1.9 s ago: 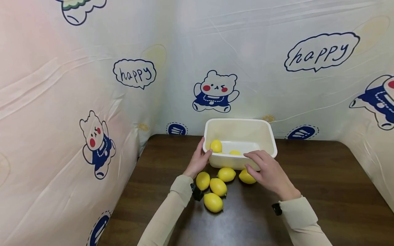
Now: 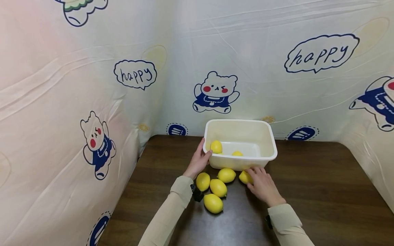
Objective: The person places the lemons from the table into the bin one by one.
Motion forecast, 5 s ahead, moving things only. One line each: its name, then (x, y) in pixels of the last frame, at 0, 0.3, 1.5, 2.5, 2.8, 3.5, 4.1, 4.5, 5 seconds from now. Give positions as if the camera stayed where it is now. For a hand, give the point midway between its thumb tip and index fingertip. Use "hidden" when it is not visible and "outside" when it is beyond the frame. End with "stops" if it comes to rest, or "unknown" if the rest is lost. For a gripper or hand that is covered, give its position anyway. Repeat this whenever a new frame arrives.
right hand: (241, 177) (241, 179) (237, 185) (235, 187) (236, 187) (234, 186) (233, 183) (233, 180) (232, 176)

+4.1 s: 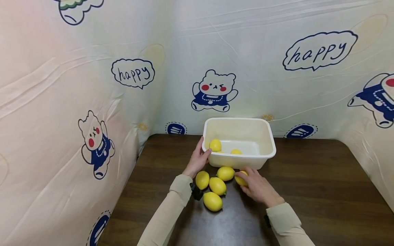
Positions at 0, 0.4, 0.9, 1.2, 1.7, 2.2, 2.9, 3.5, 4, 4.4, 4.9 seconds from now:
yellow lemon: (243, 178) (242, 175) (241, 170) (240, 167) (238, 161) (238, 152) (241, 141) (247, 138) (249, 141) (244, 147) (249, 150)
right hand: (232, 181) (232, 178) (230, 174) (230, 171) (229, 165) (229, 157) (234, 144) (240, 141) (243, 143) stops

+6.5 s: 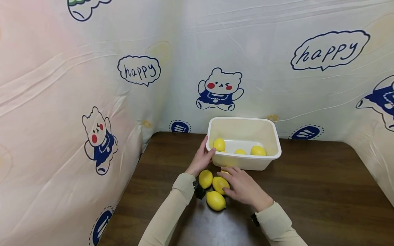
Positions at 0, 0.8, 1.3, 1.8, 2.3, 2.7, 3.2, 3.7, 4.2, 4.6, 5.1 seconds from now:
yellow lemon: (215, 201) (216, 201) (215, 206) (216, 209) (216, 210) (215, 210) (216, 210) (219, 205) (224, 194) (231, 180) (243, 159)
right hand: (215, 181) (206, 203) (206, 210) (206, 214) (207, 215) (207, 215) (207, 215) (209, 210) (214, 197) (221, 184) (232, 163)

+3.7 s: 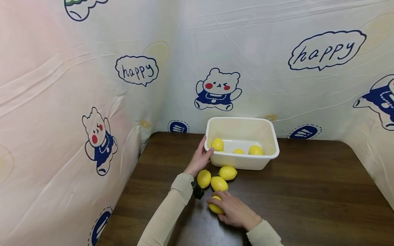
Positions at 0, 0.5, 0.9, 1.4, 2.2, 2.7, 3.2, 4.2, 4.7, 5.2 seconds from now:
yellow lemon: (217, 205) (222, 193) (229, 180) (241, 159) (256, 136) (249, 128) (245, 125) (237, 123) (230, 144) (230, 144)
right hand: (207, 210) (212, 197) (219, 184) (230, 163) (245, 137) (240, 130) (235, 126) (229, 123) (236, 124) (247, 123)

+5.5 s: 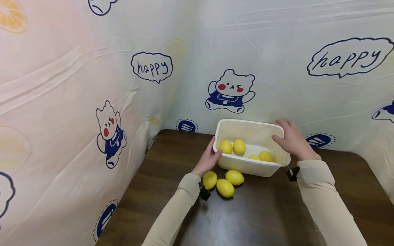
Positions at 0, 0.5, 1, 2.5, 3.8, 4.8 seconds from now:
left hand: (212, 143) (213, 142) (213, 142) (210, 176) (208, 181) (207, 181)
right hand: (270, 128) (283, 140) (281, 149) stops

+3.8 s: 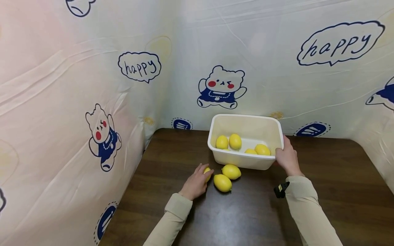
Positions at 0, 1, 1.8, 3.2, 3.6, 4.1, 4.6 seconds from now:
yellow lemon: (206, 175) (205, 175) (206, 174) (211, 170) (214, 167) (219, 165) (222, 158)
left hand: (204, 178) (203, 177) (204, 177) (210, 173) (213, 171) (218, 168) (221, 162)

